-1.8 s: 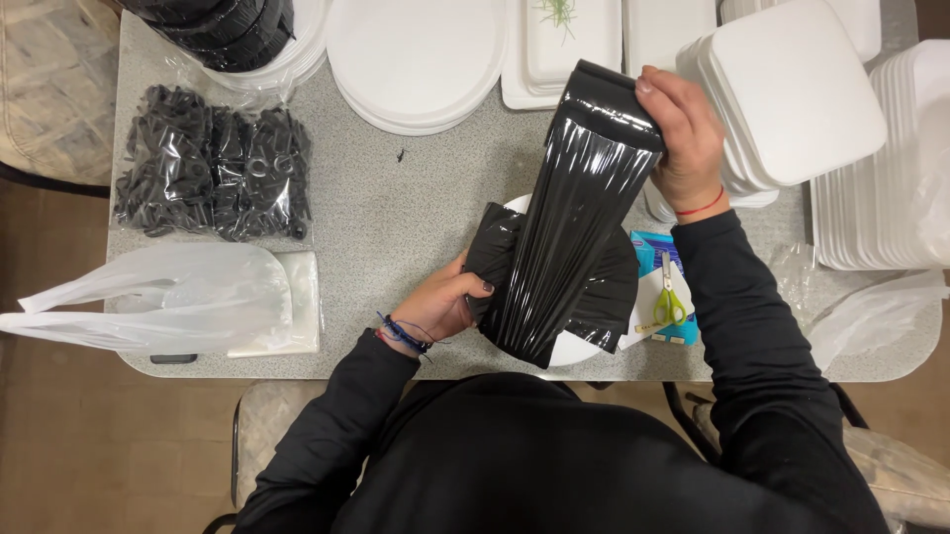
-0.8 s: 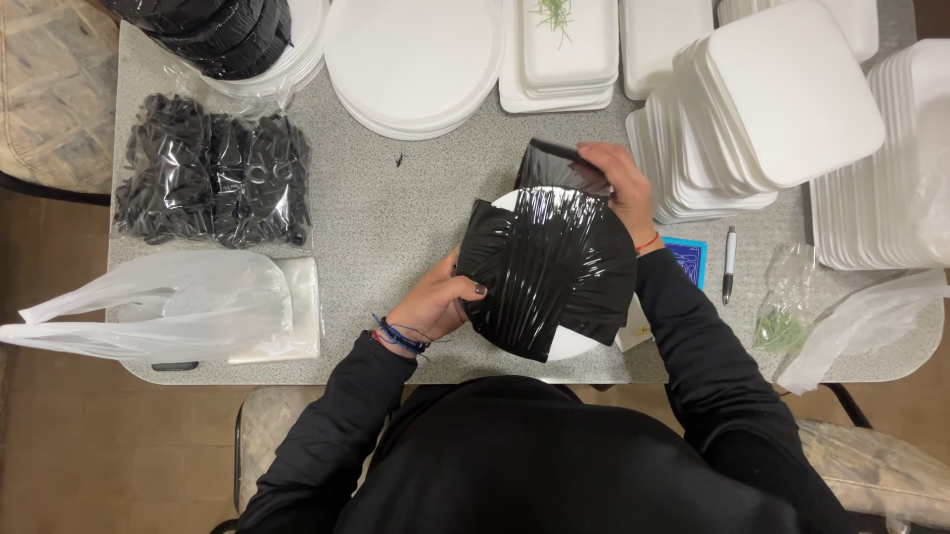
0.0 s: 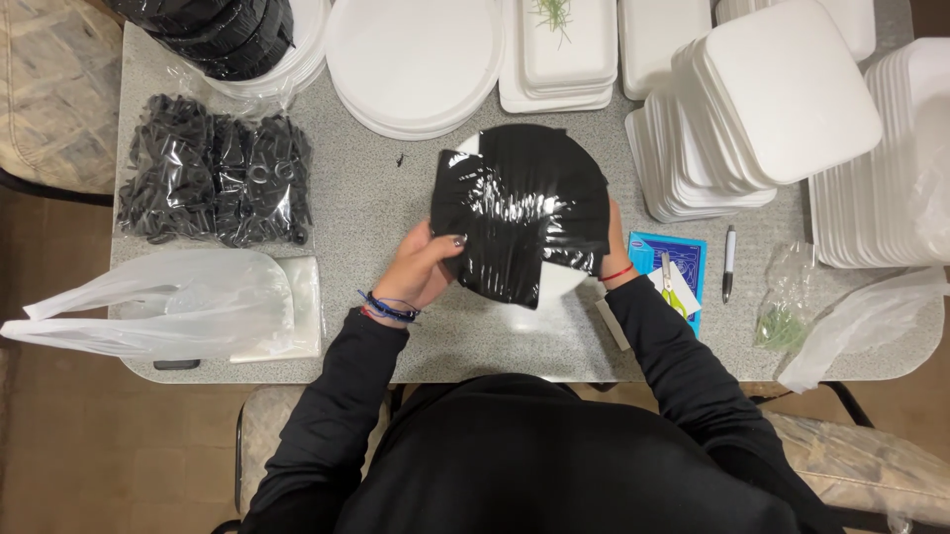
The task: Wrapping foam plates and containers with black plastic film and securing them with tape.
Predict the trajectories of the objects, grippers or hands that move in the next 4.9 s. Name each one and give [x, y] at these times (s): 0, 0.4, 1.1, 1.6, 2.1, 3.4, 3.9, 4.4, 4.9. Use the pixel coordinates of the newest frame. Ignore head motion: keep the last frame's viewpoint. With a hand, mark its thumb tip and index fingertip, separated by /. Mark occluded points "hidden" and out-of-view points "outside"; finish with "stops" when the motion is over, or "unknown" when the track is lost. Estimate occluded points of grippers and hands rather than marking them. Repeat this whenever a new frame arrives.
round foam plate bundle wrapped in black film: [520, 217] [515, 208] [507, 198] [497, 173] [486, 167] [463, 157] [476, 164] [497, 178] [502, 187]
roll of black plastic film: hidden hidden hidden [527, 278] [524, 286] [542, 318] [544, 313] [537, 303] [542, 305]
left hand: [458, 242]/[467, 211] [447, 230]/[457, 200] [437, 220]/[449, 195] [424, 189]/[434, 170] [419, 186]/[425, 162] [416, 181]/[413, 151] [436, 193]/[427, 157] [457, 215]/[448, 173] [460, 225]/[449, 181]
right hand: [568, 204]/[564, 191] [576, 194]/[559, 181] [552, 228]/[545, 205] [535, 246]/[527, 227] [530, 267]/[519, 251] [538, 298]/[524, 275] [543, 296]/[529, 273] [544, 286]/[528, 270] [549, 286]/[547, 234]

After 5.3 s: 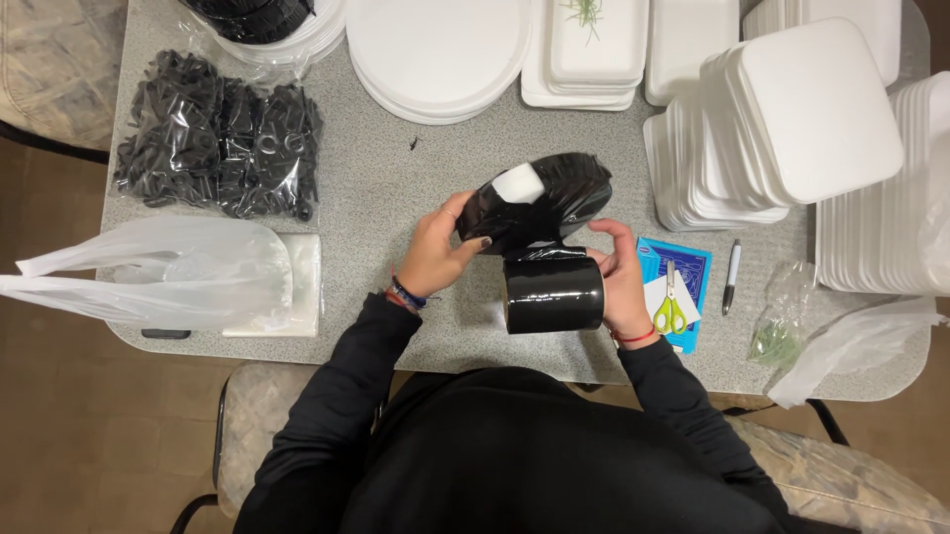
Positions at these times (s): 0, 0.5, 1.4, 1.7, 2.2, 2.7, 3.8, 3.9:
round foam plate bundle wrapped in black film: [533, 202] [533, 230] [525, 231] [527, 222] [528, 228] [559, 226] [562, 162] [556, 157]
roll of black plastic film: [554, 294] [531, 307] [518, 305] [523, 300] [534, 305] hidden [536, 278] [547, 281]
left hand: [486, 241]/[483, 198] [489, 270]/[496, 204] [443, 220]/[477, 229] [457, 226]/[473, 228] [453, 252]/[465, 248] [483, 269]/[500, 231] [487, 228]/[497, 183] [483, 223]/[493, 179]
right hand: [567, 275]/[591, 218] [554, 289]/[609, 210] [555, 293]/[594, 214] [557, 288]/[591, 213] [571, 293]/[617, 210] [582, 253]/[584, 224] [563, 222]/[561, 182] [557, 225]/[557, 184]

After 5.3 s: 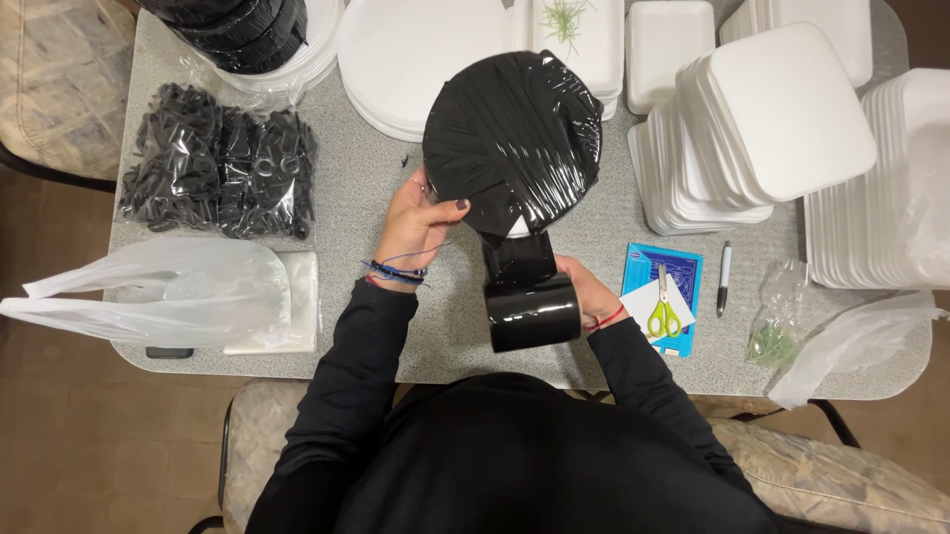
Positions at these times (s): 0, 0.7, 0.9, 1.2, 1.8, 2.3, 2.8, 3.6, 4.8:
round foam plate bundle wrapped in black film: [512, 144] [510, 146] [510, 152] [518, 172] [524, 192] [513, 215] [520, 244] [533, 261] [492, 192]
left hand: [459, 207]/[452, 156] [470, 214]/[448, 165] [472, 221]/[439, 161] [478, 231]/[452, 182] [466, 238]/[448, 178] [457, 254]/[465, 174] [477, 263]/[493, 221] [490, 297]/[518, 277] [459, 224]/[491, 203]
right hand: [534, 292]/[520, 268] [539, 293]/[518, 257] [539, 287]/[520, 257] [542, 290]/[520, 256] [568, 283]/[552, 261] [550, 300]/[533, 278] [553, 300]/[533, 272] [553, 268]/[542, 235] [569, 278]/[550, 262]

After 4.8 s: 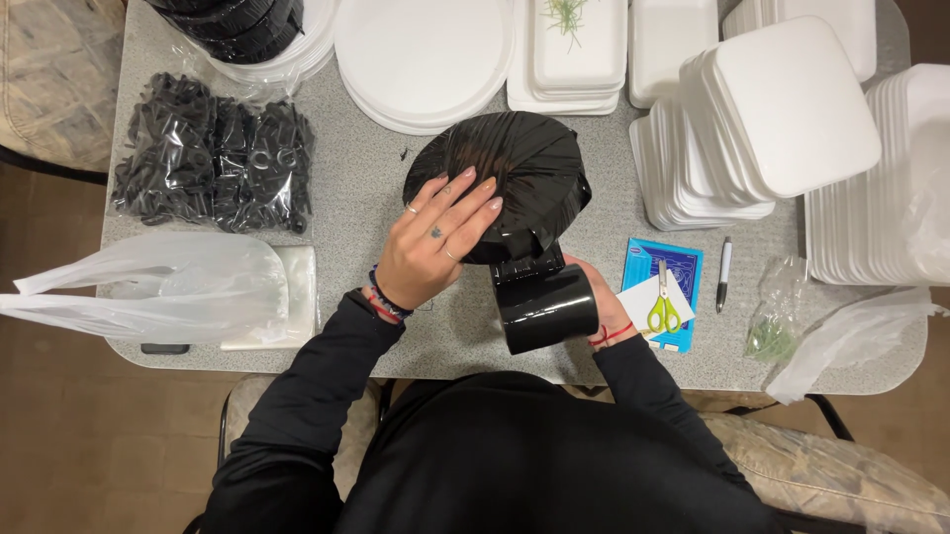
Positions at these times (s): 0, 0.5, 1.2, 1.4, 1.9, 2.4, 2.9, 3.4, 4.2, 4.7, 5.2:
round foam plate bundle wrapped in black film: [496, 187] [491, 185] [478, 214] [473, 223] [474, 232] [480, 248] [485, 258] [485, 258] [485, 258] [481, 266] [450, 256]
roll of black plastic film: [546, 309] [540, 314] [554, 315] [552, 310] [547, 311] [542, 317] [547, 320] [551, 316] [559, 313] [574, 279] [540, 253]
left hand: [462, 219]/[495, 199] [472, 219]/[499, 197] [482, 255]/[505, 228] [478, 261]/[500, 236] [484, 279]/[501, 253] [497, 302]/[505, 273] [531, 360]/[522, 295] [542, 345]/[524, 298] [529, 318]/[528, 287] [522, 313]/[533, 254] [493, 298]/[508, 246]
right hand: [570, 273]/[550, 256] [557, 291]/[537, 259] [571, 288]/[551, 279] [572, 281]/[550, 279] [565, 284]/[546, 283] [557, 301]/[541, 290] [558, 295]/[543, 290] [563, 288]/[561, 288] [562, 301]/[581, 281] [576, 267]/[581, 237] [533, 239]/[546, 218]

